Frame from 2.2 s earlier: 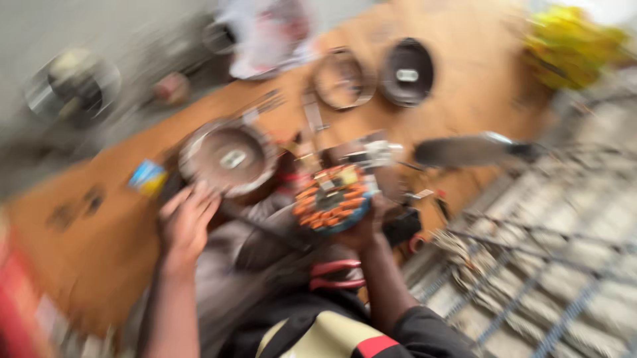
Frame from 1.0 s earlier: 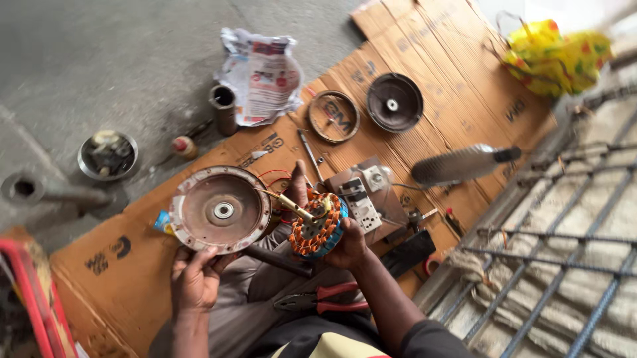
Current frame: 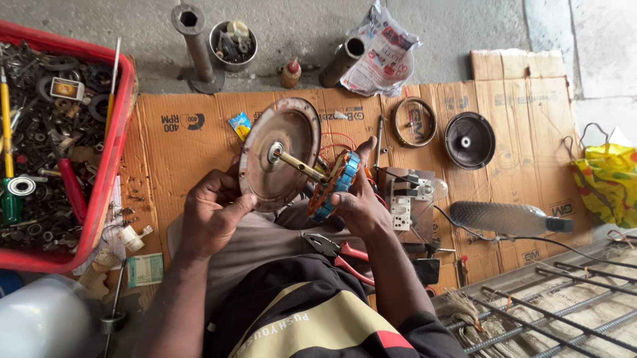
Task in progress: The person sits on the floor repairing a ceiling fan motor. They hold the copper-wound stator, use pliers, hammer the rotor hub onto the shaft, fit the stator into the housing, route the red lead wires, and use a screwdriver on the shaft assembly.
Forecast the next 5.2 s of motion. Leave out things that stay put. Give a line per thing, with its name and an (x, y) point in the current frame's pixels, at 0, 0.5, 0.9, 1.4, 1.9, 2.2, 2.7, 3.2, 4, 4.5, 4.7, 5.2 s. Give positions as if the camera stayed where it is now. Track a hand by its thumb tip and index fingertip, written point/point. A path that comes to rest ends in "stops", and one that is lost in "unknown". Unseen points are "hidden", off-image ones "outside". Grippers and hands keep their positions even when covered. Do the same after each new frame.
copper-wound stator with shaft: (334, 185) (331, 179) (329, 177) (294, 176) (292, 193) (285, 189) (263, 119) outside (192, 4) outside stops
round flanged motor housing: (280, 153) (292, 157) (316, 174) (270, 172) (281, 191) (277, 188) (254, 130) outside (188, 16) (186, 8) stops
left hand: (250, 198)/(242, 193) (274, 203)/(268, 198) (297, 226)/(296, 212) (294, 209)/(276, 166) (275, 209)/(271, 183) (268, 195)/(259, 169) (249, 116)/(223, 111) outside (183, 7)/(180, 16) (176, 137)/(174, 135) (85, 214)/(81, 211) (88, 198)/(73, 211)
right hand: (335, 197)/(336, 156) (320, 198)/(342, 139) (322, 191)/(324, 140) (328, 181)/(330, 145) (318, 190)/(319, 164) (310, 188)/(317, 160) (305, 117)/(300, 107) outside (245, 4)/(249, 6) outside/(280, 24) (330, 140)/(325, 131) (345, 178)/(342, 179)

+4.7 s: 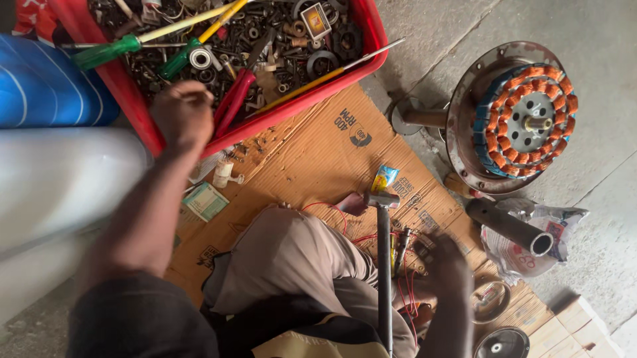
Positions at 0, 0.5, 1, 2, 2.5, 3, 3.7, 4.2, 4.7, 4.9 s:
metal hammer: (384, 266) (384, 266) (386, 272) (380, 273) (367, 262) (363, 259) (567, 251) (625, 250) outside (538, 234)
small steel ball bearing: (200, 59) (200, 59) (200, 59) (200, 29) (526, 87) (531, 116) (526, 113) (530, 115) (527, 113) (514, 114)
left hand: (208, 91)/(209, 88) (222, 80)/(202, 79) (213, 81)/(208, 76) (213, 38)/(199, 30) (477, 106)/(485, 83) (495, 116)/(499, 110) (501, 126)/(518, 84) (505, 126)/(522, 87) (501, 130)/(517, 87) (500, 128)/(515, 101)
right hand: (425, 247)/(428, 233) (397, 275)/(392, 268) (399, 275)/(394, 270) (390, 273)/(386, 269) (374, 260)/(367, 254) (361, 243)/(352, 242) (536, 259)/(577, 226) (561, 259)/(628, 234) (608, 279)/outside (506, 228)/(541, 193)

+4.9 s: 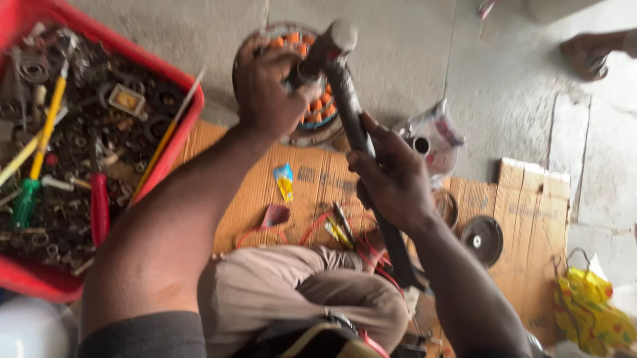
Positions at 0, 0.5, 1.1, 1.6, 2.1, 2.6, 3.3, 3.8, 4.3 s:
metal hammer: (363, 149) (365, 151) (389, 133) (381, 133) (391, 145) (375, 154) (402, 112) (347, 113) (348, 113)
small steel ball bearing: (303, 76) (303, 72) (302, 70) (305, 70) (308, 70) (303, 72) (290, 77) hidden hidden
left hand: (312, 89)/(306, 64) (310, 91)/(301, 65) (309, 87)/(298, 56) (312, 90)/(297, 55) (316, 88)/(305, 52) (310, 88)/(300, 62) (298, 95)/(288, 68) (281, 96)/(284, 83) (270, 94)/(268, 69)
right hand: (350, 159)/(359, 117) (356, 155)/(364, 116) (384, 142)/(398, 96) (373, 149)/(380, 108) (383, 145)/(396, 102) (364, 160)/(370, 120) (375, 150)/(400, 117) (328, 160)/(357, 111) (338, 166)/(358, 133)

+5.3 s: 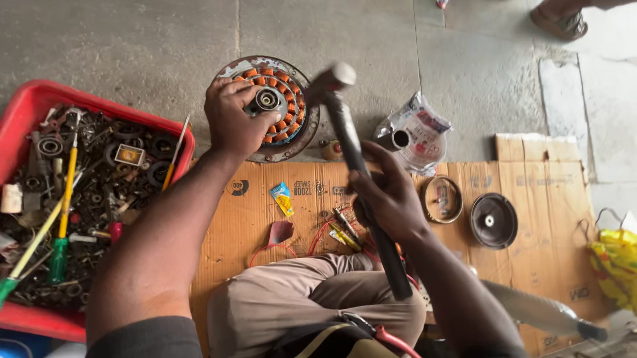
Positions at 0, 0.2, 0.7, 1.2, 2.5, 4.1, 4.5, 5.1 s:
metal hammer: (362, 179) (381, 175) (324, 167) (318, 165) (334, 262) (322, 257) stops
small steel ball bearing: (267, 99) (267, 98) (267, 100) hidden hidden (87, 238) stops
left hand: (274, 115)/(261, 91) (275, 112)/(259, 87) (280, 116)/(264, 95) (281, 111)/(267, 93) (143, 287)/(133, 281) (270, 241)/(272, 240) (256, 247)/(262, 245) (222, 246)/(233, 246)
right hand: (355, 179)/(359, 147) (370, 176)/(379, 136) (313, 167)/(319, 127) (313, 171)/(317, 131) (314, 265)/(312, 257) (286, 116)/(282, 101) (275, 127)/(280, 115) (407, 212)/(412, 209)

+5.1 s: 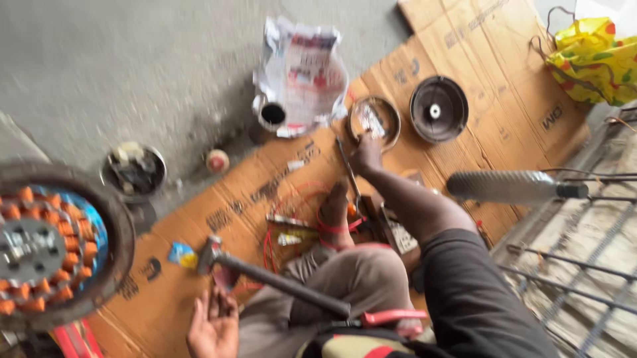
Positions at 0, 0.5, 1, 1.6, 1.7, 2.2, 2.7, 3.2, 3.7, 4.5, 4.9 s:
gold-edged metal rotor ring: (374, 123) (389, 107) (334, 222) (244, 279) (242, 266) (183, 254) (227, 267) (152, 266) (36, 204) (74, 195) (74, 195)
left hand: (193, 298)/(204, 289) (208, 268)/(214, 259) (247, 328)/(215, 286) (168, 329)/(210, 302) (158, 334)/(209, 305) (82, 323)/(146, 309) (186, 303)/(201, 285) (110, 333)/(103, 332) outside (28, 237)/(38, 272) (33, 240)/(41, 275)
right hand: (349, 145)/(353, 137) (390, 102)/(397, 99) (366, 215)/(349, 193) (259, 216)/(249, 203) (246, 223)/(231, 221) (255, 258)/(244, 231) (251, 236)/(250, 220) (233, 209)/(220, 172) (91, 143)/(94, 128) (121, 148)/(121, 133) (124, 148)/(123, 133)

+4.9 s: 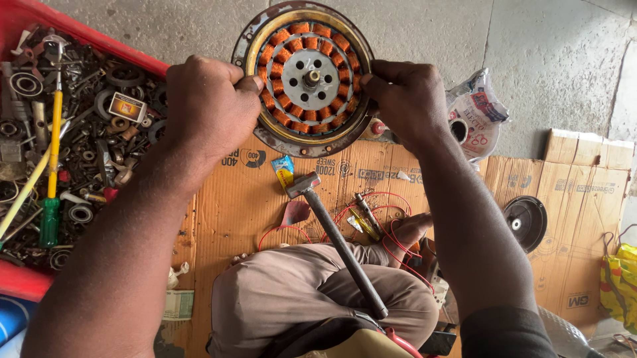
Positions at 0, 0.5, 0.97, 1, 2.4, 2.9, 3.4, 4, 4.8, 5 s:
copper-wound stator with shaft: (311, 79) (311, 79) (307, 79) (309, 81) (281, 71) hidden hidden (285, 57) (297, 58) (298, 58)
round flanged motor housing: (304, 80) (304, 80) (303, 83) (304, 85) (273, 70) (234, 91) (200, 108) (285, 65) (293, 64) (294, 64)
gold-edged metal rotor ring: (309, 77) (309, 77) (305, 79) (305, 81) (274, 68) hidden hidden (285, 59) (296, 59) (296, 60)
round motor cover, dark inside, cream and maroon outside: (523, 224) (523, 224) (523, 224) (523, 224) (523, 224) (504, 228) (519, 231) (416, 231) (397, 225) (397, 229)
left hand: (256, 81)/(238, 108) (250, 83)/(232, 94) (248, 88)/(247, 85) (248, 86)/(248, 84) (231, 90)/(220, 64) unknown
right hand: (367, 78)/(366, 66) (374, 84)/(377, 59) (370, 82)/(364, 71) (369, 84)/(363, 72) (472, 225)/(463, 210) (490, 242)/(494, 240) (535, 231)/(534, 227) (482, 251)/(484, 241) (478, 261)/(472, 250) (480, 263)/(470, 249)

